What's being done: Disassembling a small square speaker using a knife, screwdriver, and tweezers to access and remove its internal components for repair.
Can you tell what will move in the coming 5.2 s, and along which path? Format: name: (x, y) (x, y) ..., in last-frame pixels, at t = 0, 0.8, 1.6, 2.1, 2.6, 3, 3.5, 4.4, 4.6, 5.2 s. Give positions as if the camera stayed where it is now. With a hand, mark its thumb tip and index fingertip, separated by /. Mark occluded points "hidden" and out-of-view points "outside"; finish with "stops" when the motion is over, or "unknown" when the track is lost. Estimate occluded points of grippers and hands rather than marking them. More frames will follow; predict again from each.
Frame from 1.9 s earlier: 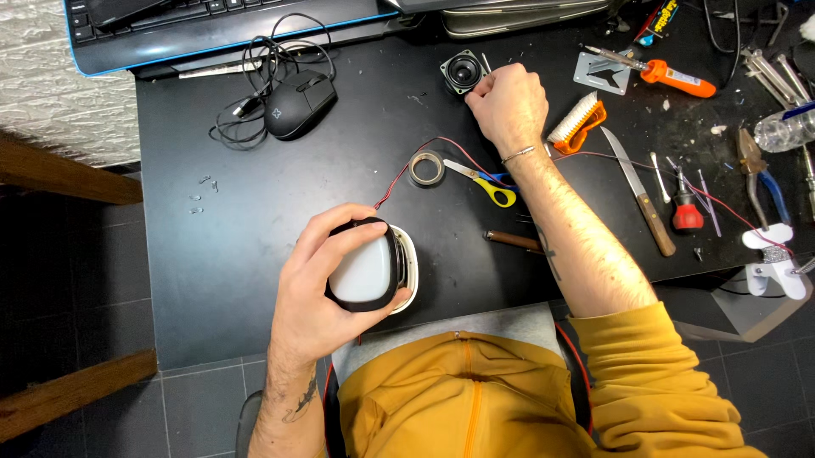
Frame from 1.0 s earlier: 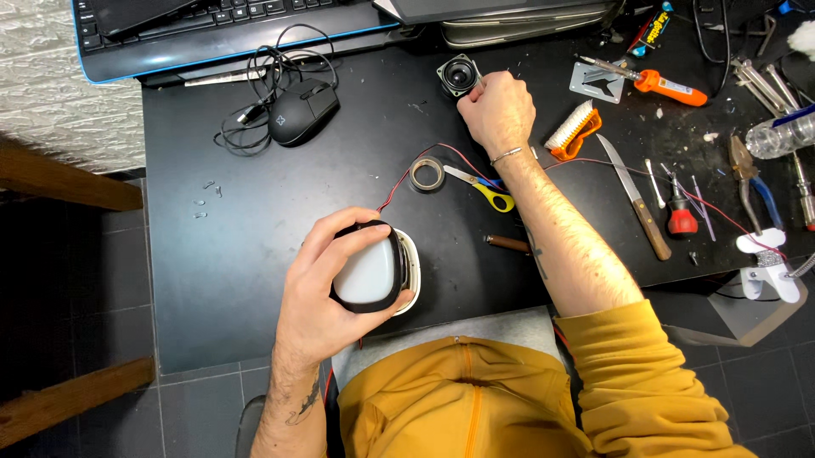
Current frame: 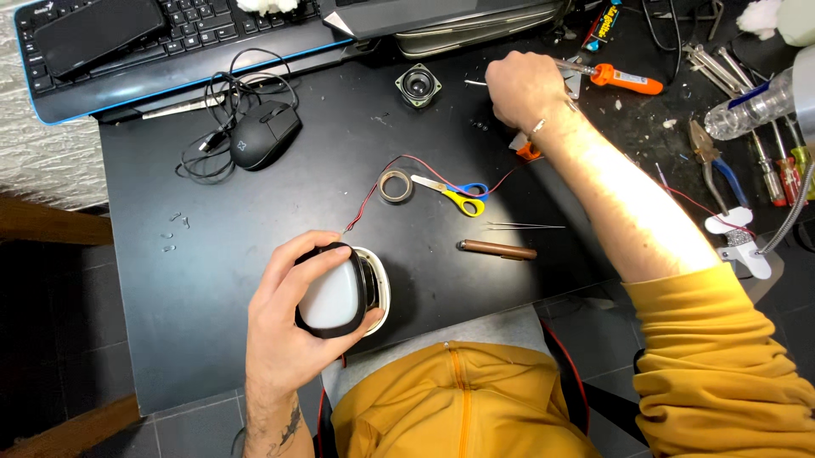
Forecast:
blue-handled screwdriver: (479, 84) (529, 153) (524, 303) (417, 191) (294, 279) (303, 279) (305, 294) (296, 297) (295, 295) (293, 288)
black-rimmed speaker top cap: (331, 293) (328, 286) (334, 277) (350, 278) (339, 286) (326, 300) (348, 294) (353, 284) stops
white speaker casing shell: (377, 290) (373, 285) (344, 333) (323, 321) (305, 311) (286, 323) (304, 312) (329, 297) (313, 308) (312, 306)
left hand: (380, 303)/(347, 252) (378, 300)/(344, 249) (361, 313)/(362, 233) (370, 314)/(361, 264) (376, 312)/(387, 321) (360, 309)/(369, 291) (377, 310)/(391, 311) (398, 310)/(412, 325) (385, 299)/(399, 330) (382, 298)/(393, 312)
right hand: (516, 95)/(511, 96) (551, 180)/(536, 174) (518, 318)/(498, 288) (398, 212)/(389, 191) (304, 280)/(351, 277) (301, 288)/(335, 279) (321, 296)/(358, 293) (356, 266)/(358, 291) (346, 260)/(346, 279) (349, 271)/(335, 286)

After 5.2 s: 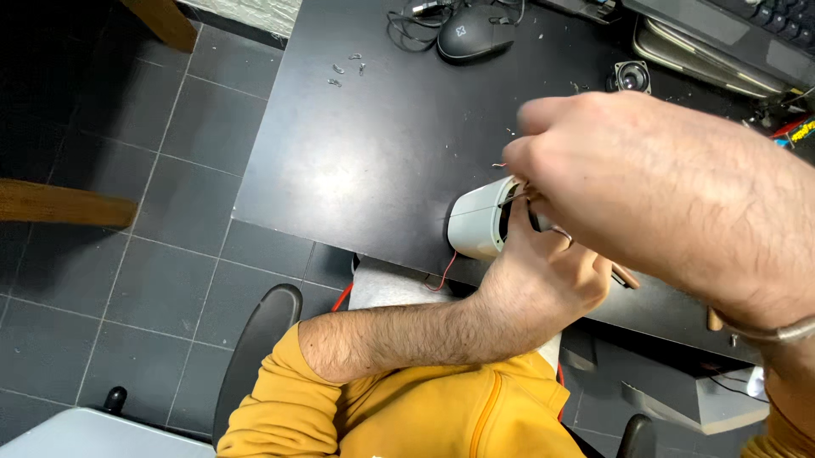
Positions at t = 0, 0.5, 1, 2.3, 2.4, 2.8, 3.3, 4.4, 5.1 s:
blue-handled screwdriver: (521, 193) hidden hidden (532, 179) (536, 182) (550, 177) (674, 91) (710, 140) hidden
black-rimmed speaker top cap: (540, 219) hidden hidden (542, 218) (542, 218) (547, 214) (549, 207) stops
left hand: (557, 249)/(570, 267) (561, 260)/(567, 282) (545, 255)/(562, 285) (550, 242)/(563, 276) (552, 245)/(569, 272) (561, 237)/(570, 260) (584, 249)/(579, 257) (580, 243)/(594, 237) (580, 241)/(595, 238)
right hand: (601, 208)/(577, 214) (489, 221)/(583, 202) (520, 218)/(557, 226) (540, 184)/(587, 202) (540, 192)/(571, 201) (555, 187)/(550, 189) (643, 114)/(625, 87) (725, 148)/(724, 163) (712, 150)/(691, 149)

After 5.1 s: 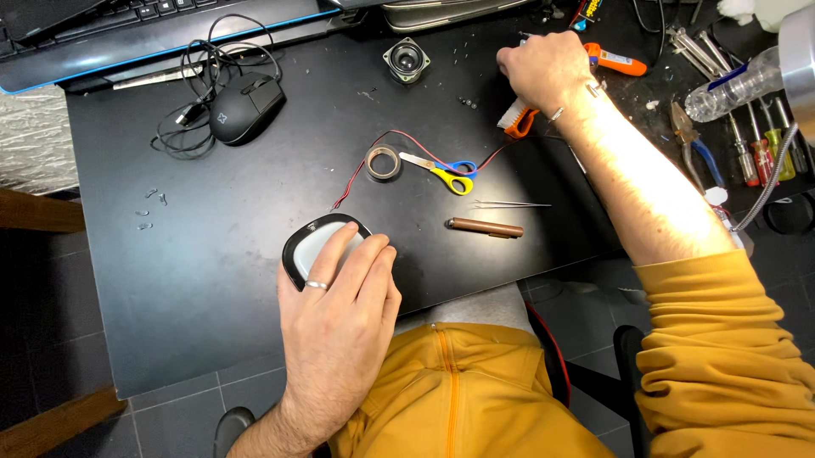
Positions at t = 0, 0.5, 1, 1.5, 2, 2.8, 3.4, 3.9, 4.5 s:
blue-handled screwdriver: hidden hidden (504, 53) (493, 53) (491, 58) (500, 42) (488, 50) (488, 49) (480, 50)
right hand: (524, 69)/(511, 76) (499, 67)/(510, 75) (516, 71)/(512, 78) (507, 73)/(503, 77) (519, 70)/(518, 68) (512, 62)/(504, 73) (502, 68)/(491, 73) (505, 68)/(491, 74) (478, 69)/(475, 71)

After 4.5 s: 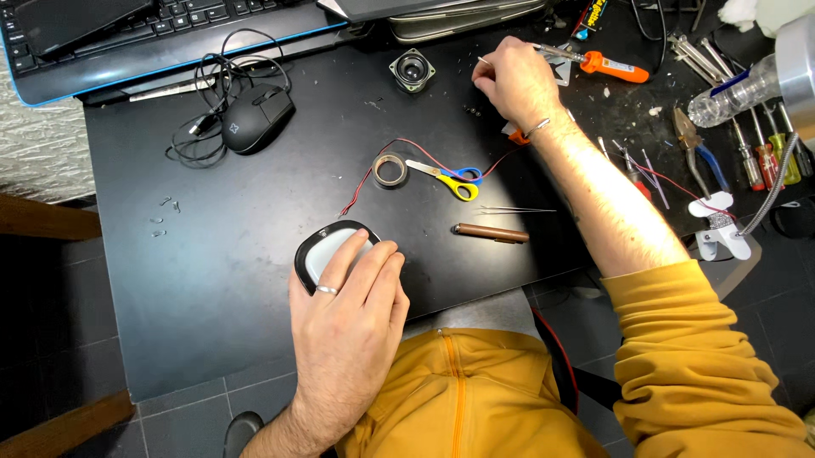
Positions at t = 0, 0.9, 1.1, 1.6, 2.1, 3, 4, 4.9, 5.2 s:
blue-handled screwdriver: (484, 61) (490, 64) (497, 83) (517, 133) (538, 187) (547, 196) (554, 203) stops
black-rimmed speaker top cap: (336, 258) (336, 257) (336, 257) (357, 266) (353, 267) (333, 270) (311, 271) (334, 278) (340, 276)
white speaker casing shell: hidden hidden hidden (390, 269) (386, 265) (381, 268) (371, 272) (357, 292) (360, 302)
left hand: (386, 272)/(396, 259) (384, 270)/(395, 259) (385, 271)/(396, 260) (388, 273)/(380, 246) (392, 280)/(344, 226) (378, 297)/(313, 224) (344, 310)/(279, 222) (365, 320)/(328, 241) (375, 314)/(337, 234)
right hand: (482, 79)/(479, 81) (500, 83)/(497, 82) (483, 120)/(480, 113) (514, 194)/(520, 194) (546, 190)/(535, 178) (534, 189)/(535, 179) (379, 321)/(393, 235) (364, 324)/(379, 224) (360, 321)/(373, 223)

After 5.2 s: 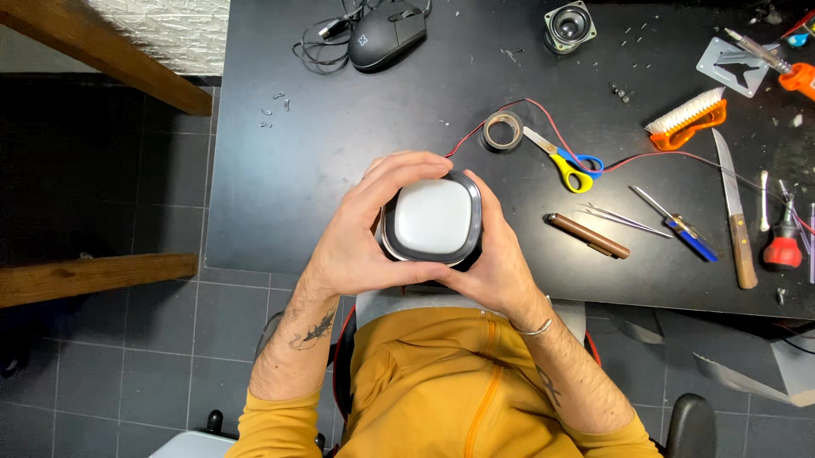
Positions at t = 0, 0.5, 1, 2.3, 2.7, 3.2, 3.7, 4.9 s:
black-rimmed speaker top cap: (432, 218) (433, 218) (411, 224) (326, 225) (324, 223) (325, 186) (331, 159) (339, 155)
white speaker casing shell: (430, 252) (420, 252) (438, 261) (386, 225) (384, 220) (372, 201) (372, 198) (375, 208)
white casing half with grille: hidden hidden hidden (387, 200) (384, 196) (381, 176) (384, 174) (394, 179)
speaker base with circuit board and battery: hidden hidden hidden hidden hidden hidden (435, 234) (451, 249)
left hand: (453, 268)/(444, 173) (451, 266)/(445, 171) (427, 283)/(417, 171) (343, 273)/(331, 182) (345, 264)/(335, 181) (345, 230)/(328, 160) (407, 258)/(333, 188) (420, 245)/(349, 184)
right hand: (424, 270)/(470, 177) (422, 265)/(456, 173) (420, 268)/(443, 182) (421, 260)/(395, 187) (416, 255)/(391, 183) (395, 250)/(400, 165) (395, 233)/(398, 166) (419, 210)/(408, 164)

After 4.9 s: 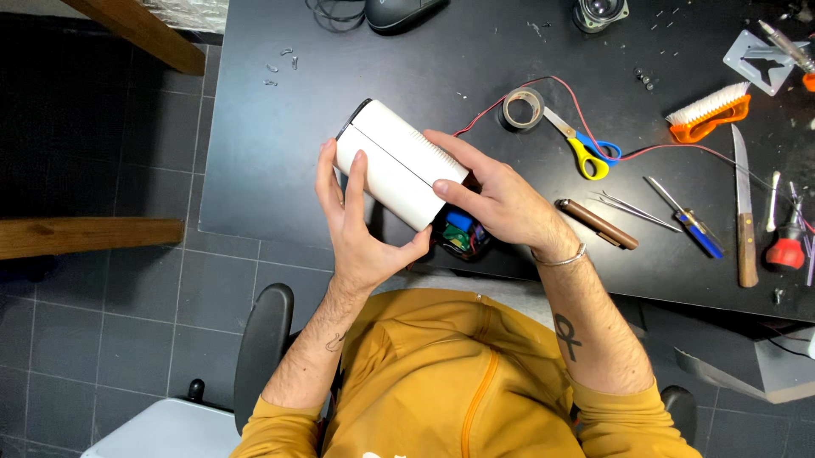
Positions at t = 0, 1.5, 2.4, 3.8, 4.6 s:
black-rimmed speaker top cap: (354, 118) (359, 140) (349, 146) (345, 154) (337, 171)
white speaker casing shell: (387, 178) (371, 199) (366, 205) (363, 212) (359, 220)
white casing half with grille: (410, 149) (420, 138) (425, 129) (409, 122) (412, 106)
left hand: (430, 222)/(363, 150) (412, 242)/(333, 158) (399, 251)/(329, 163) (392, 259)/(322, 169) (385, 263)/(318, 172)
right hand: (435, 183)/(425, 135) (446, 175)/(446, 137) (447, 164)/(453, 124) (446, 143)/(441, 101) (367, 172)/(329, 148)

